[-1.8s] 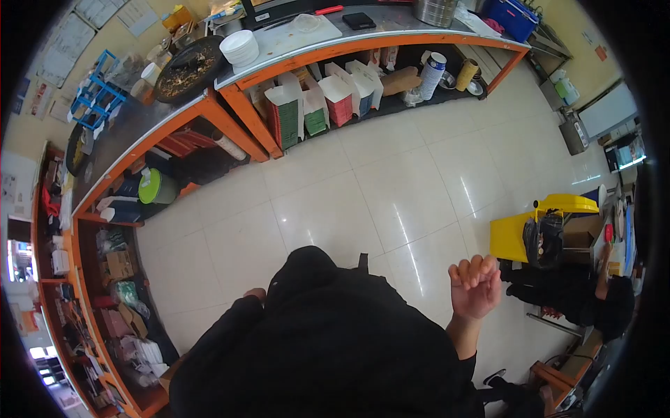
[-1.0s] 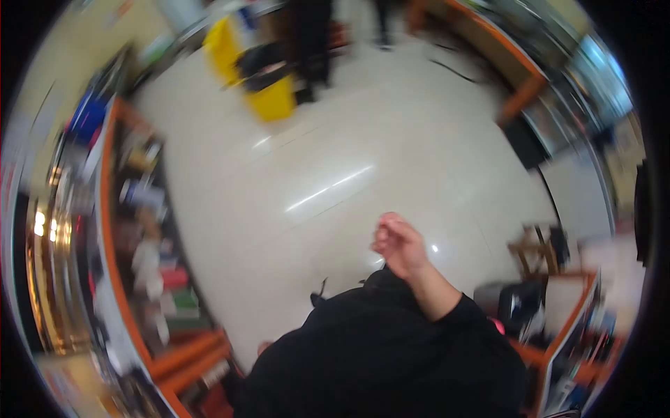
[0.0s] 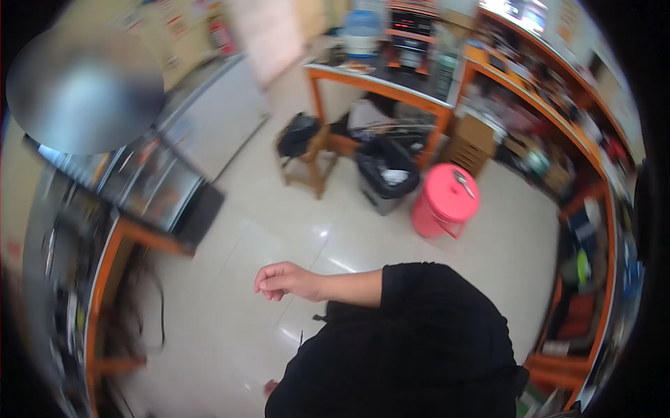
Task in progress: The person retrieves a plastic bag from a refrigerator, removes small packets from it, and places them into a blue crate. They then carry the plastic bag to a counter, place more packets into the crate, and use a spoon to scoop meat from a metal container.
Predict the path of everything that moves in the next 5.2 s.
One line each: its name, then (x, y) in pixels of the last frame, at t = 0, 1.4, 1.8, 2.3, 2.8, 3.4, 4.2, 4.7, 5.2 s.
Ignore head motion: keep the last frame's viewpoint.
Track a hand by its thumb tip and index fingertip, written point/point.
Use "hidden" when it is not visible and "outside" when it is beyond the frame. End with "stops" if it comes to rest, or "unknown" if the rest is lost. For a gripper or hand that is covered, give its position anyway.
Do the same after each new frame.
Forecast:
glass refrigerator door: (141, 180) (105, 151) (112, 163) (121, 126) (152, 111) (195, 108) (178, 116) stops
left hand: (272, 378)/(276, 377) (80, 188)/(82, 194) (85, 195)/(87, 199) (108, 216)/(109, 217) (113, 207)/(115, 207) (131, 184)/(132, 183) (139, 206)/(141, 212) (141, 222)/(143, 223) (139, 238)/(143, 239)
right hand: (261, 285)/(258, 291) (164, 166)/(166, 167) (142, 160)/(142, 161) (116, 166)/(125, 153) (162, 109)/(169, 102) (235, 148)/(242, 152) (159, 201)/(160, 203) (147, 203)/(146, 211) (135, 199)/(138, 205)

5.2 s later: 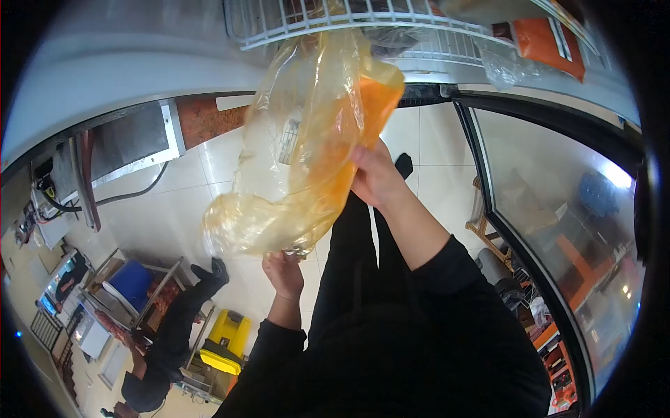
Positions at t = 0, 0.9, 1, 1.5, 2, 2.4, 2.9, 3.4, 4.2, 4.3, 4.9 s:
large yellowish plastic bag with white label: (304, 152) outside outside outside (170, 396) (223, 311) (97, 136) stops
left hand: (273, 253)/(278, 235) outside outside outside outside/(193, 406) (200, 357)/(174, 314) (116, 225)/(120, 196) (330, 241)/(306, 222) (339, 162)/(317, 149) (339, 155)/(322, 140) (329, 44)/(316, 27)
right hand: (354, 144)/(332, 119) outside outside unknown

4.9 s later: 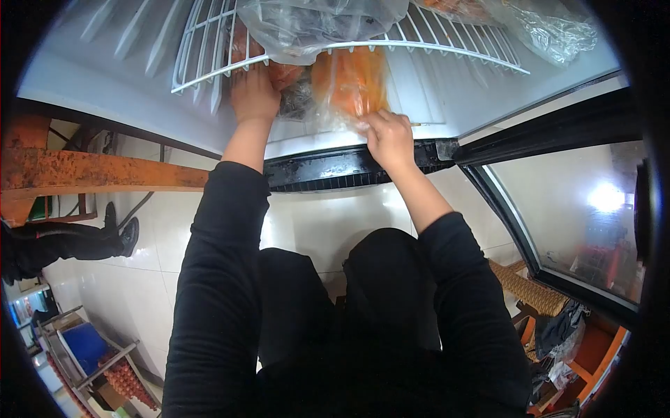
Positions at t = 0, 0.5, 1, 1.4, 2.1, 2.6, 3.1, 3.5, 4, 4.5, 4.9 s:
small clear bag of orange packets: (351, 84) (358, 93) (355, 88) (354, 88) (352, 96) (352, 108) (353, 106) (340, 103) (345, 106) (345, 109) (327, 111)
clear bag of reddish food: (270, 68) (270, 86) stops
left hand: (276, 86)/(260, 62) (283, 134)/(285, 126) (339, 126)/(346, 114) (331, 118)/(335, 117) (360, 141)/(359, 137) (338, 137)/(334, 129) (291, 141)/(288, 134) (311, 157)/(311, 149) (287, 276)/(278, 257) (282, 269)/(275, 255) (275, 249)/(267, 233)
right hand: (370, 128)/(365, 122) (364, 132)/(372, 112) (355, 127)/(363, 119) (344, 123)/(346, 124) (369, 121)/(371, 134) (361, 108)/(363, 110) (374, 80)/(377, 80) (350, 117)/(359, 111) (351, 131)/(362, 101) (366, 107)/(363, 80) (389, 114)/(379, 97)

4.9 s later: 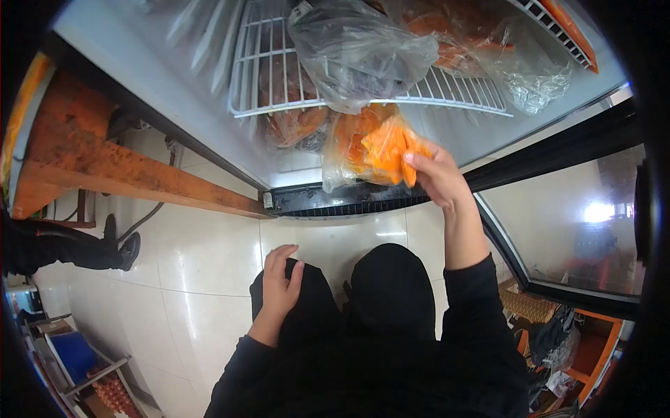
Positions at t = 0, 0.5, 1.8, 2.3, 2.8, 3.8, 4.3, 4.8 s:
bunch of orange sauce packets: (396, 149) (64, 323) hidden hidden hidden hidden hidden hidden
left hand: (301, 264)/(294, 250) (270, 293)/(259, 276) (285, 316)/(280, 305) (292, 318)/(288, 307) (291, 317)/(286, 306) (303, 314)/(297, 303) (296, 318)/(291, 308) (294, 319)/(287, 310)
right hand: (407, 154)/(397, 139) (108, 355)/(22, 284) unknown

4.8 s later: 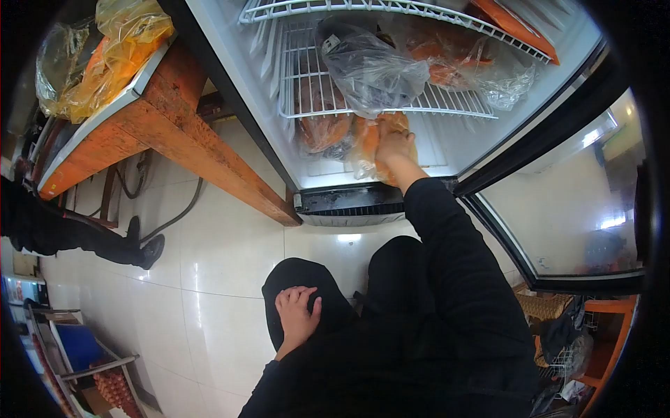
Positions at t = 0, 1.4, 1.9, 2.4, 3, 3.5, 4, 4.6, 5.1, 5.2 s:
small clear bag of orange packets: (379, 144) hidden (275, 235) (359, 163) (382, 144) (384, 142) (382, 148) (381, 152) stops
single orange sauce packet: hidden hidden hidden (70, 130) (228, 228) (287, 247) (252, 270) (116, 294) hidden hidden
bunch of orange sauce packets: hidden hidden hidden hidden hidden hidden (394, 133) (214, 160) (99, 46) (94, 44)
left hand: (318, 300)/(313, 290) (319, 298)/(314, 288) (326, 298)/(322, 287) (320, 299)/(316, 290) (214, 234)/(228, 210) (242, 261)/(268, 236) (234, 268)/(260, 242) (150, 306)/(166, 188) (64, 71)/(54, 78) (57, 73)/(49, 72)
right hand: (379, 152)/(385, 124) (390, 164)/(374, 155) unknown

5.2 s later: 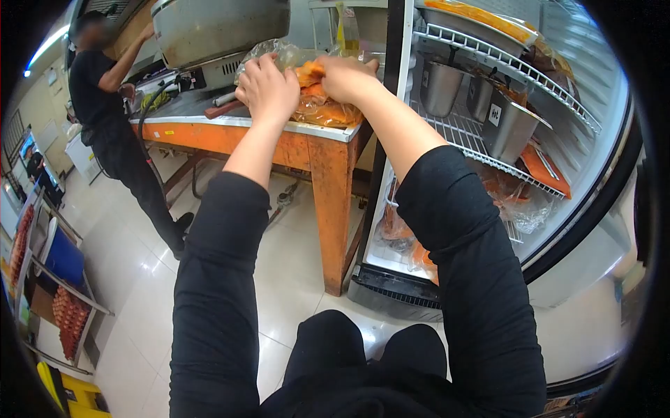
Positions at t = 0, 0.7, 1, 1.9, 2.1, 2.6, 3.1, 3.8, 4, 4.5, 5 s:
small clear bag of orange packets: (423, 259) (423, 259) (423, 259) (423, 259) (423, 259) (423, 259) (423, 259) (435, 258) (431, 261) (447, 250) (449, 246)
left hand: (288, 70)/(276, 60) (322, 219)/(317, 202) (338, 355)/(346, 341) (335, 402)/(355, 395) (320, 414)/(333, 402) (311, 404)/(311, 393) (355, 407)/(350, 393) (287, 415)/(287, 405) (247, 402)/(248, 394) (206, 393)/(211, 389) (235, 368)/(240, 365)
right hand: (323, 82)/(319, 66) (367, 223)/(374, 218) (411, 354)/(408, 347) (415, 403)/(402, 393) (439, 413)/(432, 409) unknown

